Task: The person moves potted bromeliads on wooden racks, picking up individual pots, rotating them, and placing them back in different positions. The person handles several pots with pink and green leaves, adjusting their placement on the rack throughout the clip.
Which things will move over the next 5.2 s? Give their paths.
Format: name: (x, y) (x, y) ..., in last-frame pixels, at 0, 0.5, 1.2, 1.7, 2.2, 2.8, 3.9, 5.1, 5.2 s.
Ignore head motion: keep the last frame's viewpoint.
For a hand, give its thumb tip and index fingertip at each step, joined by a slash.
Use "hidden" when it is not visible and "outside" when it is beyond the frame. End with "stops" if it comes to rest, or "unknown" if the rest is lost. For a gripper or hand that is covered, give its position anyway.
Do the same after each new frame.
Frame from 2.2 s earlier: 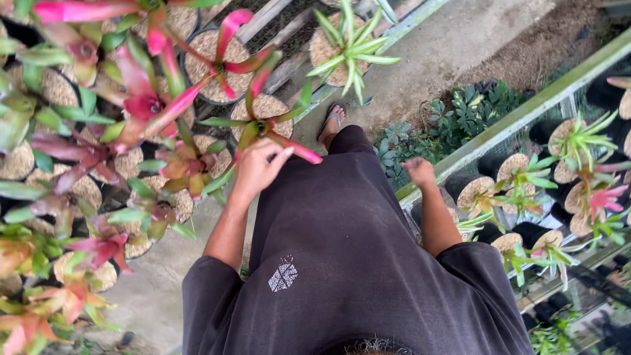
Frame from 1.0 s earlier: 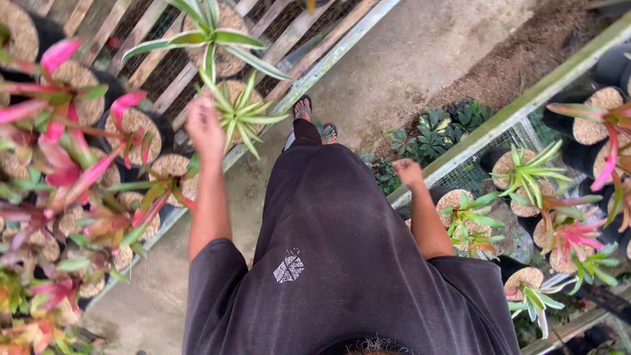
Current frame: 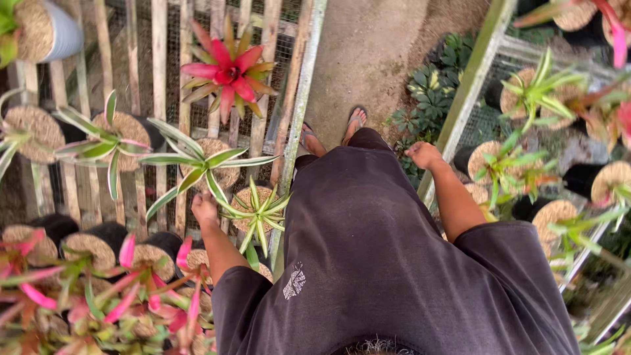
potted bromeliad with long white-edged green leaves: (209, 166) (184, 162) outside outside outside outside hidden hidden hidden
left hand: (205, 180)/(209, 185) (167, 201)/(169, 203) outside outside outside outside unknown
right hand: (401, 150)/(408, 149) (402, 102)/(407, 101) outside outside outside outside unknown

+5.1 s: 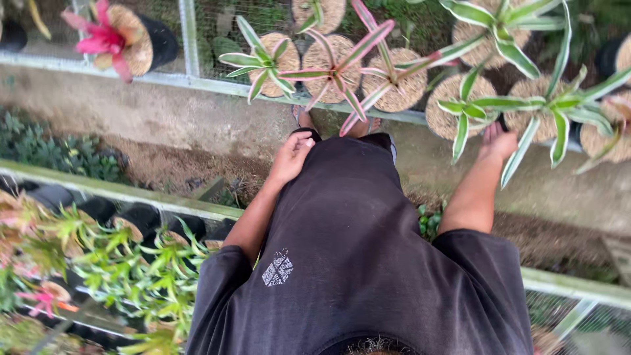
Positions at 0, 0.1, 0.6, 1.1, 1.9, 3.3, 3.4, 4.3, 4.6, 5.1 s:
potted bromeliad with long white-edged green leaves: (537, 110) (538, 105) (553, 98) (527, 101) (527, 101) (527, 101) hidden hidden hidden hidden
potted bromeliad with olive-green and orange leaves: (6, 25) (6, 25) (6, 25) (6, 25) (6, 25) (6, 25) (6, 25) (6, 25) outside outside
left hand: (309, 143)/(311, 136) (308, 142)/(308, 134) (292, 152)/(292, 144) (297, 147)/(297, 140) (224, 145)/(225, 138) (94, 150)/(98, 144) (70, 154)/(75, 148) (55, 136)/(60, 133) (40, 115)/(50, 115) (8, 111)/(18, 109)
right hand: (523, 124)/(509, 122) (527, 120)/(515, 119) (516, 112)/(509, 106) (507, 114)/(495, 114) (342, 114)/(346, 123) (115, 44)/(116, 44) (111, 21)/(118, 25) outside outside outside

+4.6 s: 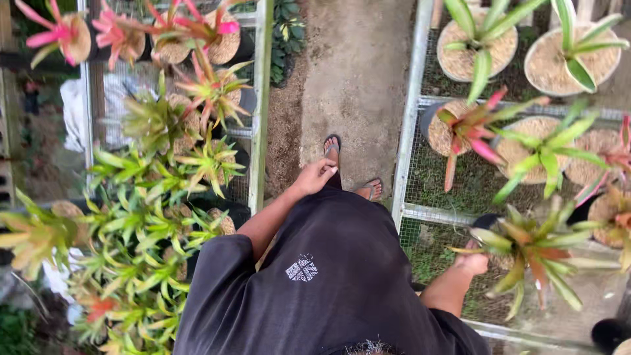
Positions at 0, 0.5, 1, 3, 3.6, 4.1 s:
potted bromeliad with olive-green and orange leaves: (518, 247) (579, 269) (542, 4) hidden hidden hidden
left hand: (335, 170)/(334, 165) (338, 131)/(339, 127) (322, 60)/(329, 52) unknown
right hand: (491, 250)/(491, 241) (562, 277)/(569, 275) (591, 94)/(627, 80) outside outside outside

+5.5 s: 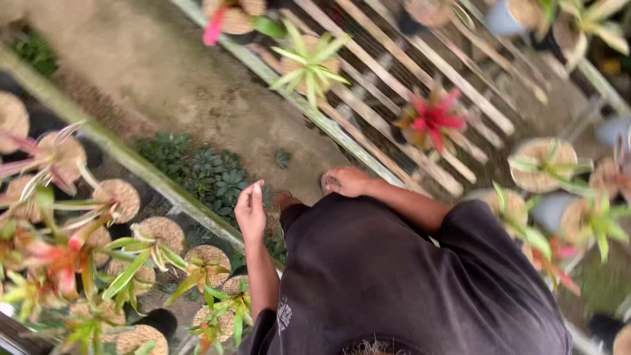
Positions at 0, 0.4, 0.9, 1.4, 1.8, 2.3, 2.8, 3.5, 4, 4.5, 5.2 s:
potted bromeliad with red star-shaped rosette: (429, 118) (429, 118) (429, 118) (429, 118) (429, 118) (429, 118) (429, 118) (416, 143) (420, 142) (411, 148) (431, 149)
left hand: (255, 187)/(259, 185) (304, 181)/(305, 187) (348, 174)/(347, 171) (349, 155)/(347, 153) (369, 170)/(368, 167) (373, 159)/(374, 156) (367, 174)/(367, 171) (392, 159)/(382, 147) (397, 150)/(392, 140) (379, 157)/(378, 146) (407, 149)/(403, 142)
right hand: (327, 186)/(325, 179) (361, 198)/(362, 192) (387, 218)/(392, 211) (404, 202)/(407, 205) (396, 227)/(398, 232) (396, 245)/(400, 248) (359, 266)/(359, 275) (375, 259)/(368, 267) (390, 259)/(387, 265) (413, 238)/(413, 245) (406, 298)/(402, 304)

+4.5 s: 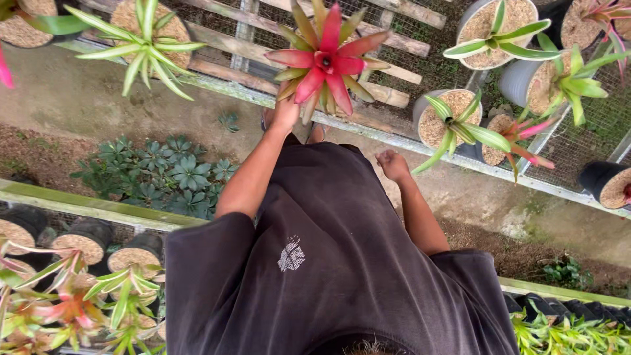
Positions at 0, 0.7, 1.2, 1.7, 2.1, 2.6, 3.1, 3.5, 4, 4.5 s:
potted bromeliad with red star-shaped rosette: (324, 63) (347, 60) (348, 73) (358, 61) stops
potted bromeliad with narrow pink-tipped leaves: (501, 140) (501, 140) (501, 140) (501, 140) (501, 140) (501, 140) (494, 155) (518, 167) (538, 163) outside
left hand: (301, 85)/(296, 70) (323, 65)/(320, 54) (331, 72)/(328, 63) (320, 108)/(315, 108) (325, 129)/(325, 125) (322, 133)/(317, 123) (293, 169)/(289, 174) (315, 148)/(307, 139) (236, 173)/(228, 171) (245, 179)/(241, 176)
right hand: (374, 153)/(378, 159) (386, 210)/(386, 214) (339, 220)/(337, 224) (313, 216)/(309, 222) (365, 207)/(355, 211) (464, 160)/(444, 157) (470, 160)/(451, 156) (500, 177)/(482, 171) (558, 176)/(531, 160) (482, 44)/(465, 43)

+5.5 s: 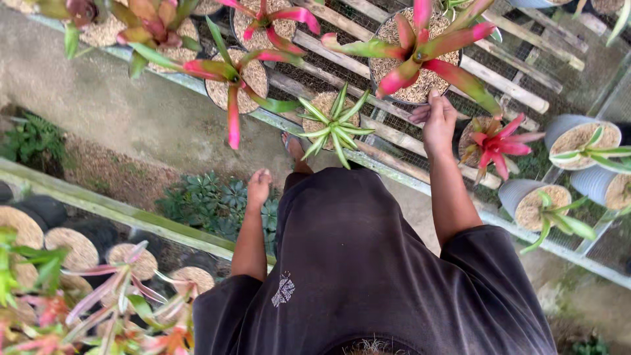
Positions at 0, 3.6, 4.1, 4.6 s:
potted bromeliad with narrow pink-tipped leaves: (414, 57) outside hidden hidden
left hand: (269, 165)/(266, 162) (290, 157)/(291, 146) (269, 175)/(271, 170) (239, 116)/(229, 109)

